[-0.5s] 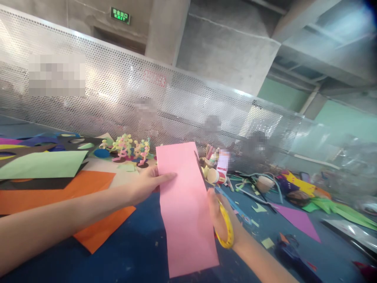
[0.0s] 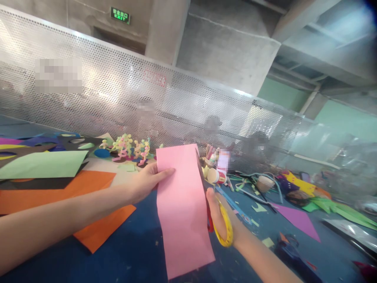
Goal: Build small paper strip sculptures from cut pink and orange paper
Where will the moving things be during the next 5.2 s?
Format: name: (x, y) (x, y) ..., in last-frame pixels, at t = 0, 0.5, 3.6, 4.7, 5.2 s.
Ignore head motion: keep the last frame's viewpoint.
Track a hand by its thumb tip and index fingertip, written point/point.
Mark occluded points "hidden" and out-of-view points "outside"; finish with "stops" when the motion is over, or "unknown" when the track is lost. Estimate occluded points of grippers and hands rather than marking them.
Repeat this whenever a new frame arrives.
pink paper sheet: (184, 211) (184, 212) (123, 184) stops
red and yellow scissors: (215, 208) (214, 204) (247, 208) stops
narrow pink paper strip: hidden hidden (170, 189) (177, 181) (173, 178)
right hand: (204, 187)/(190, 197) (206, 182)/(187, 187) (173, 195)/(175, 188) (181, 178)/(182, 178) (186, 178)/(186, 174)

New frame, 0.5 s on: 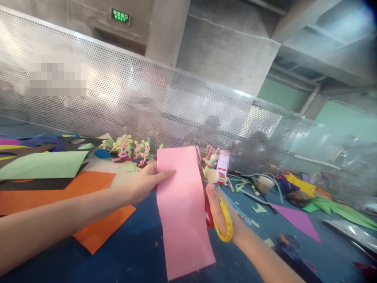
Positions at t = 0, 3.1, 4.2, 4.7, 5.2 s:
pink paper sheet: (184, 212) (121, 184) stops
red and yellow scissors: (214, 204) (247, 209) stops
narrow pink paper strip: hidden (170, 189) (177, 182) (173, 179) (170, 186)
right hand: (206, 183)/(187, 187) (173, 195)/(175, 188) (181, 178)/(182, 178) (186, 179)/(186, 174) (183, 180)/(181, 180)

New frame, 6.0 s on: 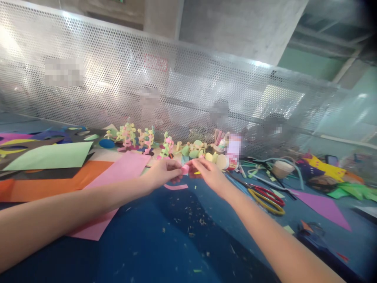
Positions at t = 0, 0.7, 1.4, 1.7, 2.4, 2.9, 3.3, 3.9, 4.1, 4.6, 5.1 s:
narrow pink paper strip: (177, 178) (175, 190) (156, 195) (155, 192) (156, 196) (158, 197) (161, 199) stops
right hand: (191, 163)/(185, 166) (190, 173)/(189, 176) (190, 171)/(189, 174) (187, 172)/(187, 174) (184, 173)/(185, 176) (185, 177)/(185, 176) (185, 178)/(186, 177) (187, 176)/(186, 176) stops

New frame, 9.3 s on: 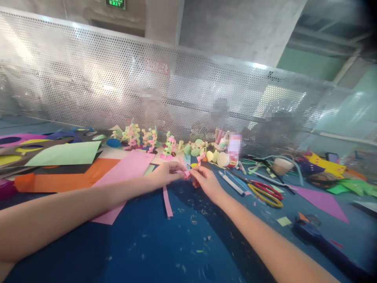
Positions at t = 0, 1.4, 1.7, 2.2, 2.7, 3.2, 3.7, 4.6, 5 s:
narrow pink paper strip: (166, 195) (162, 189) (164, 189) (163, 189) (186, 173) (182, 171) (166, 191) (172, 189) (172, 189)
left hand: (187, 175)/(188, 174) (186, 175)/(184, 175) (187, 176)/(185, 177) (186, 170)/(181, 175) (186, 167)/(183, 170) (180, 163)/(181, 164) (190, 176)/(188, 176) (186, 171)/(184, 171) (187, 172)/(186, 171)

